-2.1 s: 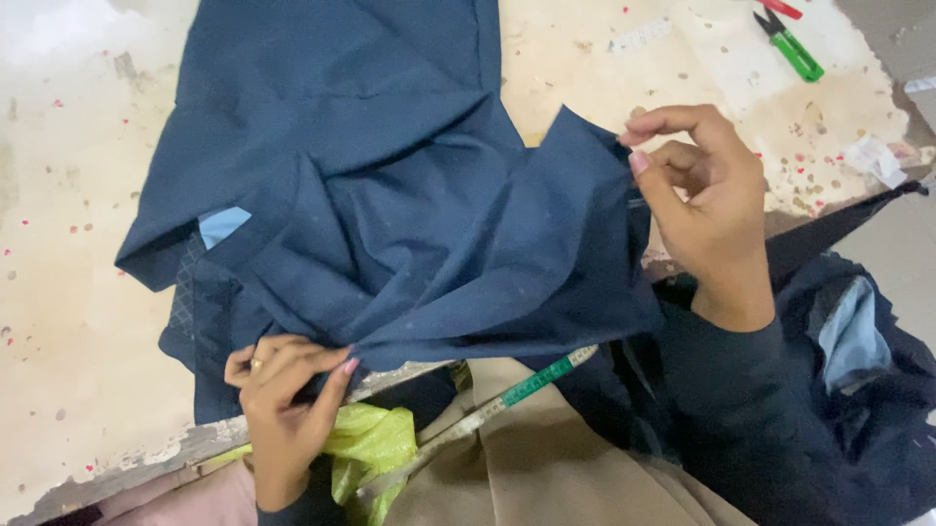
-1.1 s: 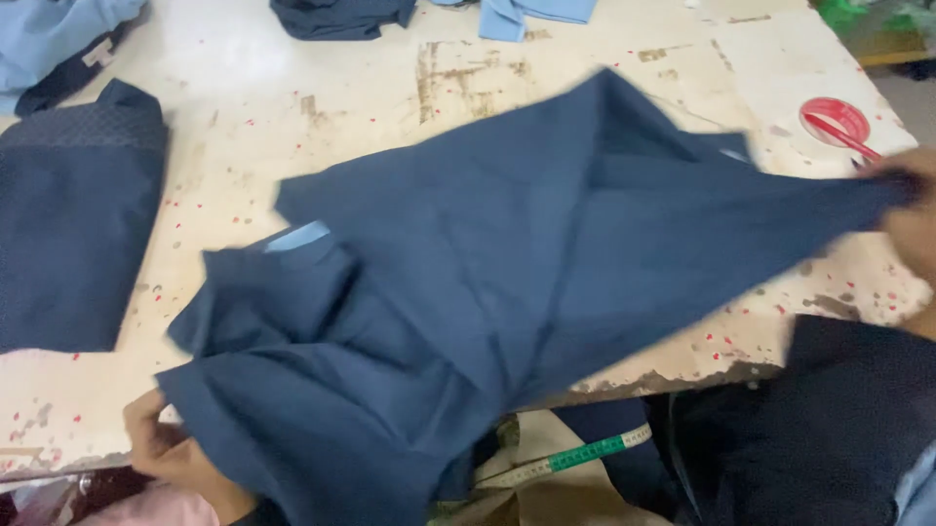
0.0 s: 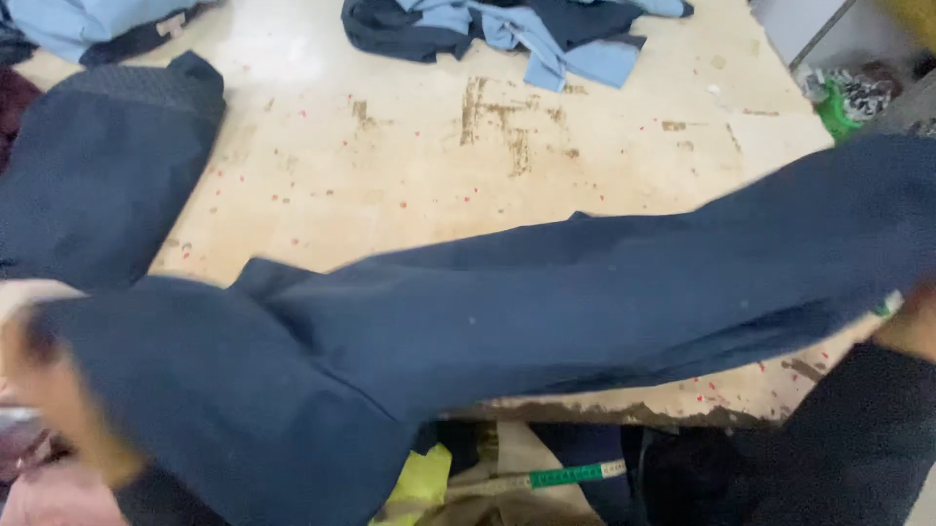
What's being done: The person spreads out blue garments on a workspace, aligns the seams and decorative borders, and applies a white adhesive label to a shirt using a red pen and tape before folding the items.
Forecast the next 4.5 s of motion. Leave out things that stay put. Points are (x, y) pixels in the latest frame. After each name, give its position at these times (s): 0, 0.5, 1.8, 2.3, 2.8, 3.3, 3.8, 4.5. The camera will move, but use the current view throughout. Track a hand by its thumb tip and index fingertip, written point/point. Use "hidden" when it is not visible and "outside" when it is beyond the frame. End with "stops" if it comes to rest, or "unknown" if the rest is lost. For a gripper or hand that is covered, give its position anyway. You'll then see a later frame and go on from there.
navy shirt with light blue collar lining: (453, 321) (484, 165) (518, 193) (536, 208) (558, 239) (548, 244) (503, 173) (539, 151)
white tape roll with red core: (848, 198) (848, 198) (848, 198) (848, 198) (848, 198) (836, 195) (719, 141) (578, 245)
red pen: (860, 214) (860, 214) (860, 214) (860, 214) (860, 214) (841, 201) (743, 163) (604, 229)
left hand: (69, 289)/(66, 299) (127, 288)/(112, 278) (218, 286)/(221, 285) (221, 268)/(214, 263) (636, 203)/(672, 183) (547, 232)/(554, 194) (590, 231)/(500, 201) (585, 228)/(577, 223)
right hand: (852, 213)/(836, 151) (844, 133)/(850, 110) (425, 280)/(415, 276) (435, 271)/(421, 262) (643, 296)/(619, 301) (798, 210)/(817, 201) (708, 184)/(714, 172) (617, 246)/(597, 250)

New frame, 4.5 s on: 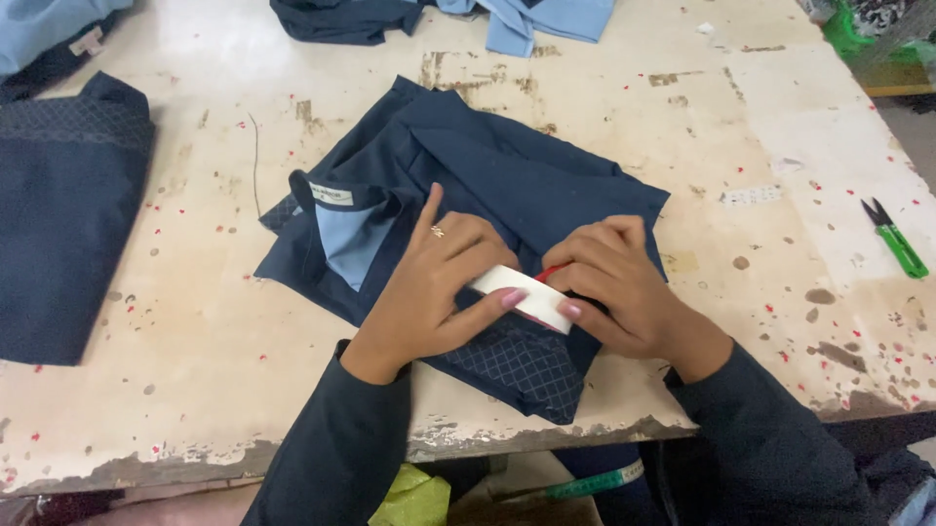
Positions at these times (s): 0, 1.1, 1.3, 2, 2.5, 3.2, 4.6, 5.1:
white tape roll with red core: (522, 298) (522, 220) (521, 222) (510, 226) (517, 230) (527, 243) (525, 249) (516, 247)
red pen: (553, 272) (608, 257) (628, 241) (617, 242) (612, 209) (605, 239) (619, 231) (599, 235)
left hand: (519, 290)/(518, 274) (540, 270)/(538, 246) (547, 272)/(542, 249) (544, 272)/(538, 251) (553, 278)/(549, 257) (541, 279)/(549, 266) (564, 290)/(562, 273) (559, 278)/(557, 267)
right hand: (564, 297)/(549, 293) (557, 252)/(569, 228) (562, 251)/(573, 228) (557, 247)/(567, 238) (577, 231)/(577, 234) (591, 227)/(593, 230) (568, 225)/(576, 224) (559, 207)/(564, 216)

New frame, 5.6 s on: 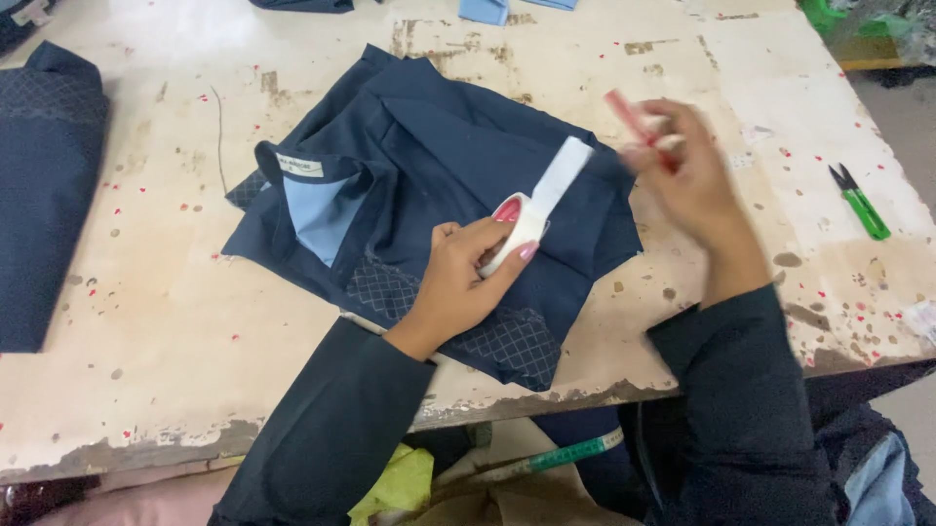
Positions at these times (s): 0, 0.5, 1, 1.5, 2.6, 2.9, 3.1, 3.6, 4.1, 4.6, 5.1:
white tape roll with red core: (512, 238) (509, 237) (489, 248) (509, 264) (506, 273) (516, 263) (644, 120) (836, 185) (844, 191) stops
red pen: (641, 129) (726, 167) stops
green thread snips: (860, 203) (861, 194) (761, 140) (580, 236) (579, 242) (590, 229) (755, 155) (846, 181) (691, 227) (687, 230) (677, 236)
small white tape label: hidden hidden hidden (535, 207) (515, 192) (508, 184) (474, 167) (536, 189) (535, 184) (527, 195) (524, 194)
left hand: (531, 250)/(526, 247) (520, 247)/(517, 226) (511, 261)/(515, 194) (529, 301)/(553, 212) (537, 293)/(528, 191) (541, 291)/(522, 178) (510, 236)/(500, 169) (531, 209)/(547, 199) (529, 202)/(543, 190) (523, 211)/(536, 187) (531, 208)/(542, 178)
right hand: (628, 154)/(645, 115) (829, 194)/(855, 172) (778, 133)/(759, 125) (558, 234)/(551, 248) (547, 259)/(535, 199) (551, 263)/(542, 194) (691, 165)/(731, 99) (796, 195)/(863, 146) (669, 233)/(672, 204) (666, 235)/(675, 204) (681, 229)/(679, 194)

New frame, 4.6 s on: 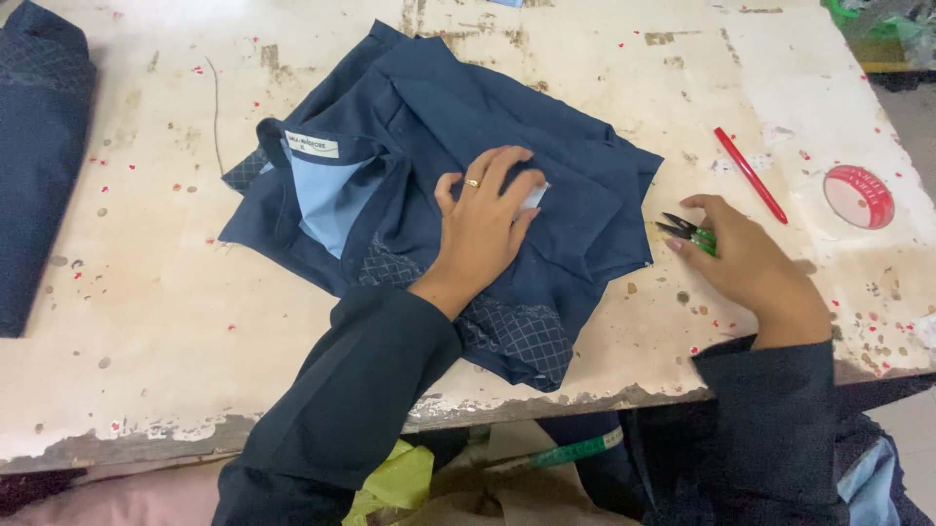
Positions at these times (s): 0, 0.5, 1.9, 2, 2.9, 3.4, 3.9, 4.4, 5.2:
red pen: (750, 175) (750, 175) (585, 115) (579, 137) (580, 138) (584, 154) (579, 184) (606, 169) (560, 188)
green thread snips: (695, 235) (684, 241) (725, 260) stops
small white tape label: (534, 194) (530, 194) (513, 209) stops
left hand: (528, 209)/(543, 185) (536, 207)/(548, 176) (506, 226)/(509, 195) (509, 228)/(512, 200) (521, 230)/(519, 201) (515, 242)/(521, 212) (503, 233)/(514, 214) (505, 226)/(515, 209) (501, 246)/(502, 230)
right hand: (672, 240)/(683, 207) (687, 234)/(686, 196) (547, 105)/(525, 135) (555, 110)/(528, 157) (544, 166)/(537, 136) (507, 189)/(543, 210) (507, 200)/(540, 229) (530, 172)/(547, 209) (497, 205)/(530, 229)

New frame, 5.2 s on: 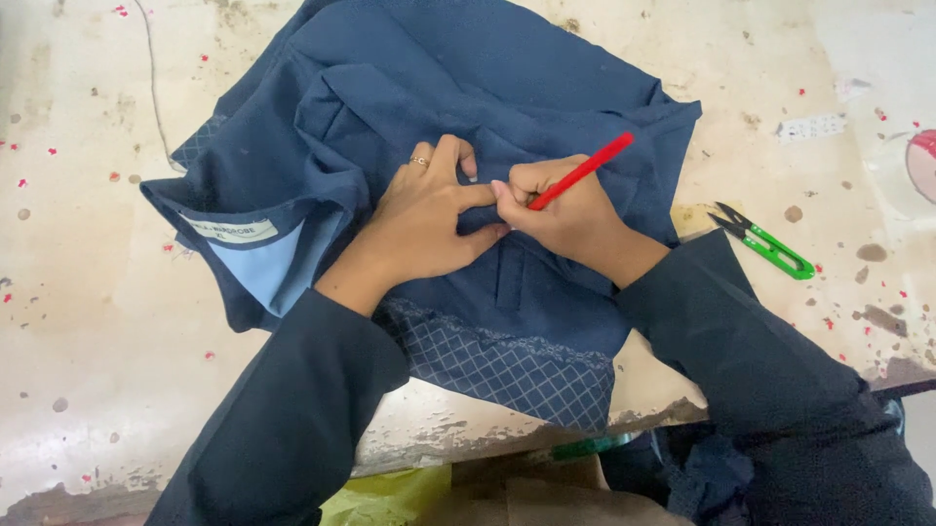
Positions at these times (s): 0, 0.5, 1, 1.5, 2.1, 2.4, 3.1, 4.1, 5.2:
red pen: (581, 172) (583, 169) (600, 162) (584, 174) (578, 178) (592, 162) (583, 169) (587, 162) (591, 160)
right hand: (495, 183)/(536, 213) (499, 178)/(540, 210) (506, 170)/(546, 205) (500, 175)/(538, 210) (502, 172)/(543, 207) (504, 167)/(546, 204) (507, 161)/(542, 198) (505, 180)/(549, 209) (510, 172)/(549, 203)

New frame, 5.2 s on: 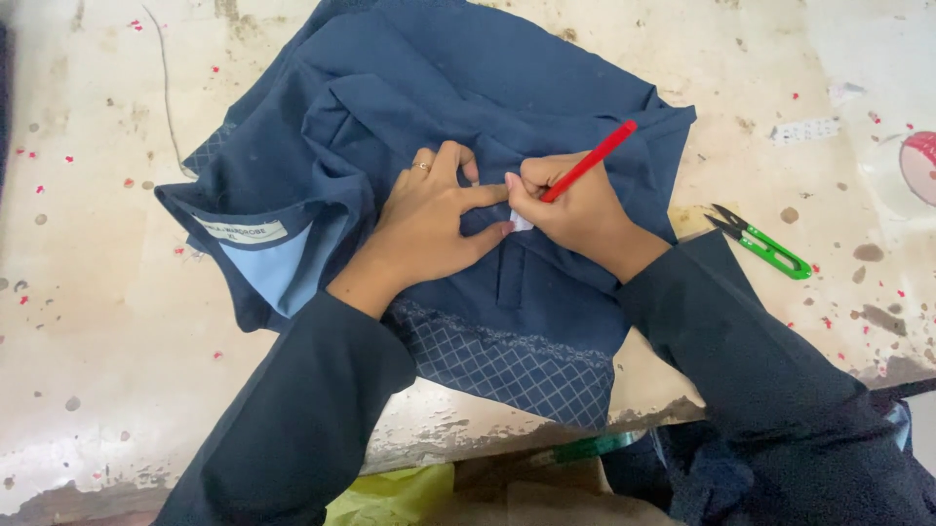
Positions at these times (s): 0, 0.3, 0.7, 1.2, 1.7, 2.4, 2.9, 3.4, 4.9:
navy shirt with light blue collar lining: (437, 199) (437, 199) (437, 199) (437, 199) (437, 199) (437, 199) (437, 199) (437, 199) (476, 155)
red pen: (588, 162) (586, 164) (582, 157) (592, 150) (597, 148) (807, 114) stops
small white tape label: (521, 215) (521, 215) (521, 215) (521, 215) (521, 215) (521, 215) (523, 196) stops
left hand: (504, 229)/(508, 202) (502, 230)/(508, 202) (503, 228)/(508, 200) (503, 228)/(508, 199) (503, 226)/(512, 197) (501, 216)/(525, 178) (512, 228)/(512, 164) (511, 230)/(508, 163) (477, 194)/(504, 141)
right hand: (510, 175)/(549, 205) (507, 172)/(548, 204) (509, 167)/(548, 200) (507, 168)/(545, 202) (510, 164)/(541, 201) (788, 104)/(825, 122) (551, 171)/(543, 163) (542, 172)/(540, 175) (524, 188)/(530, 202)

